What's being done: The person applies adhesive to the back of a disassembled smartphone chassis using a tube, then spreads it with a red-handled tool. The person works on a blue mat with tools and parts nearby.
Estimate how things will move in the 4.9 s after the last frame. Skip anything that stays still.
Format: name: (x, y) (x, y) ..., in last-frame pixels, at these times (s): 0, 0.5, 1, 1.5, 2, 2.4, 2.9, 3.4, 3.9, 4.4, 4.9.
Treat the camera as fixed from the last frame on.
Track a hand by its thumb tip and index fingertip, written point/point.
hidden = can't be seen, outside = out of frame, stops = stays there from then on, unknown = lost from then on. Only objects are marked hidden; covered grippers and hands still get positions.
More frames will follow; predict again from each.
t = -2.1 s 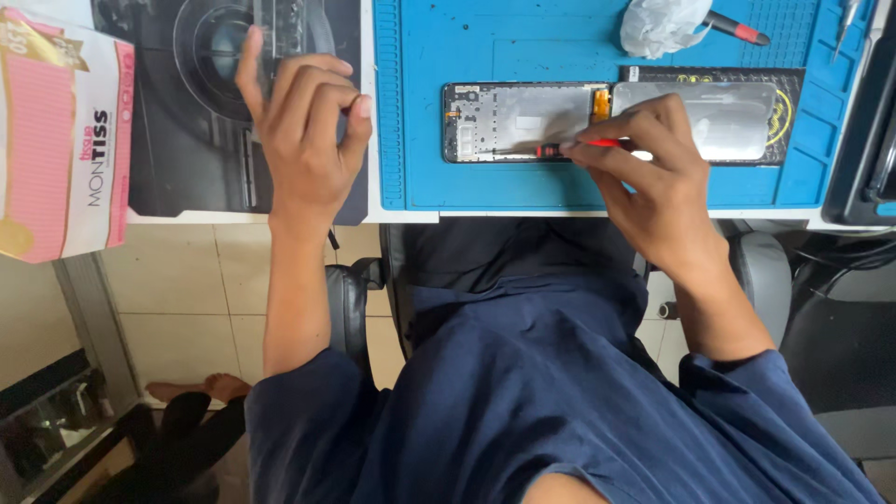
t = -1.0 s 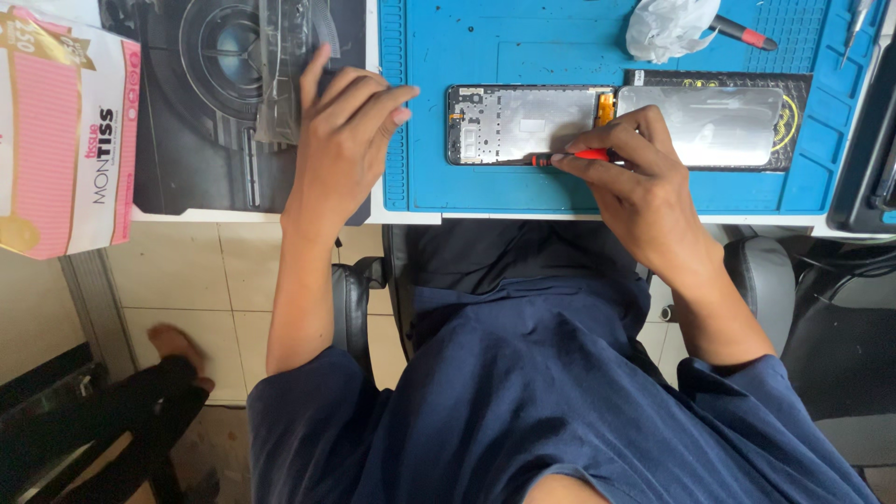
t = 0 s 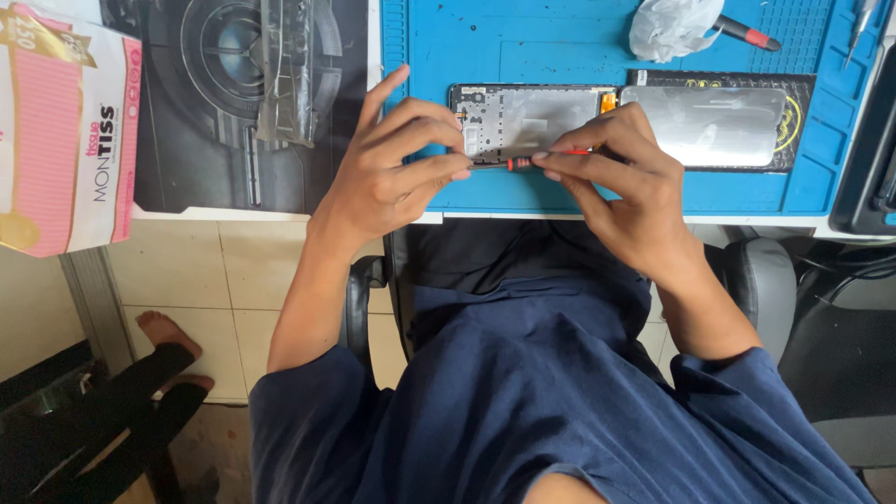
red and black precision screwdriver: (540, 160) (566, 153) (548, 154) (532, 144) (534, 160) (523, 167) (522, 167) (529, 161) (516, 131) (532, 137) (526, 143)
left hand: (461, 172)/(459, 171) (433, 136)/(423, 135) (446, 149)/(439, 137) (421, 130)/(422, 140) (431, 129)/(392, 132) (398, 104)/(398, 101) (413, 115)/(387, 125) (435, 146)/(418, 130) (412, 119)/(395, 132) (377, 99)/(361, 95) (381, 95)/(379, 67)
right hand: (552, 175)/(541, 155) (584, 171)/(563, 151) (573, 170)/(545, 152) (546, 159)/(528, 143) (564, 180)/(526, 158) (556, 196)/(517, 165) (555, 195)/(516, 165) (540, 171)/(527, 161) (536, 142)/(519, 132) (551, 150)/(531, 136) (542, 165)/(524, 150)

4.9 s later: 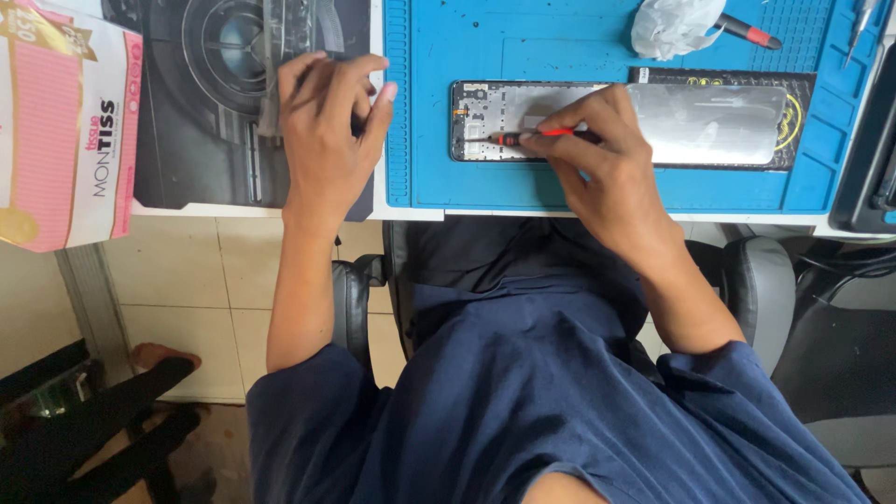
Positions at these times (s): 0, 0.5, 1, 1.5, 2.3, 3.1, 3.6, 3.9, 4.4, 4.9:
red and black precision screwdriver: (531, 136) (655, 133) (645, 138) (595, 141) (539, 138) (643, 145) (643, 144) (646, 146) (594, 145) (543, 145)
left hand: (385, 85)/(384, 57) (436, 144)/(423, 52) (454, 168)/(437, 38) (456, 168)/(431, 38) (453, 173)/(439, 52) (454, 171)/(448, 57) (456, 171)/(448, 57) unknown
right hand: (546, 159)/(528, 143) (676, 141)/(666, 131) (670, 155)/(655, 140) (621, 159)/(597, 141) (559, 156)/(540, 140) (667, 151)/(653, 135) (673, 148)/(659, 134) (675, 152)/(664, 142) (633, 155)/(607, 140) (581, 158)/(544, 137)

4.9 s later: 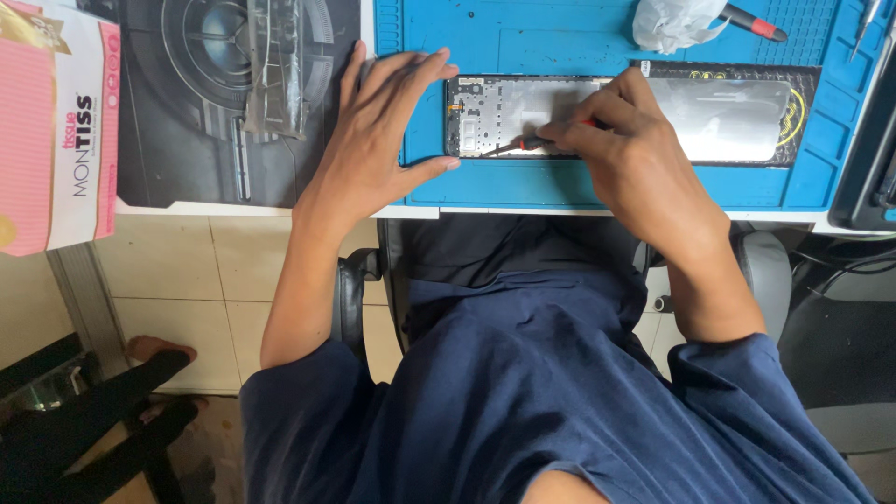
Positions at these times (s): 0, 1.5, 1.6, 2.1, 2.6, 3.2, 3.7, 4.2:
red and black precision screwdriver: (546, 139) (525, 150) (538, 148) (551, 155) (773, 101) (794, 132) (785, 138) (794, 135)
left hand: (452, 168)/(442, 51) (453, 173)/(442, 51) (455, 180)/(444, 51) (434, 147)/(432, 143) (317, 71)/(287, 37) (443, 185)/(464, 141) (459, 201)/(477, 152) (481, 221)/(510, 173)
right hand: (585, 152)/(548, 130) (543, 159)/(530, 136) (558, 155)/(545, 133) (568, 155)/(561, 137) (792, 107)/(766, 103) (798, 139)/(785, 129) (791, 145)/(777, 132) (792, 141)/(788, 125)

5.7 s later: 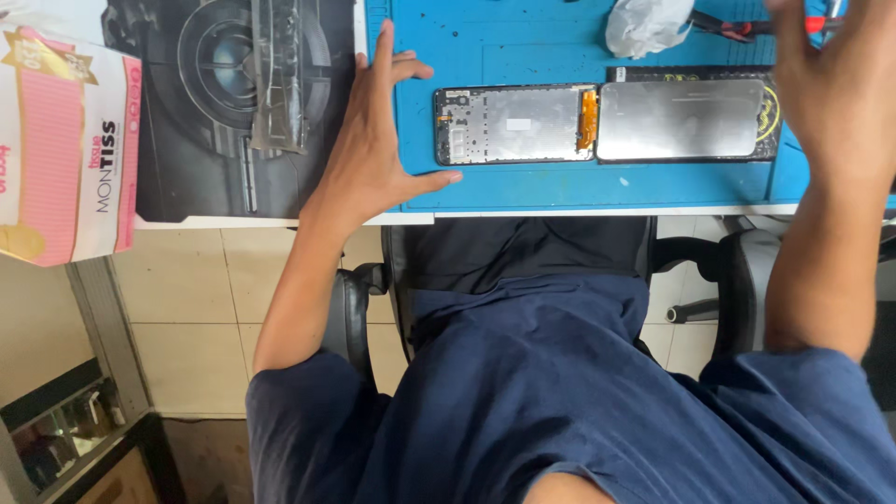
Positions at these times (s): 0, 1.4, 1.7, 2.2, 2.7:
left hand: (457, 178)/(381, 27) (467, 181)/(353, 27) stops
right hand: (754, 47)/(775, 26) (447, 96)/(453, 64) (442, 96)/(458, 63) (446, 101)/(462, 60) (451, 105)/(472, 52)

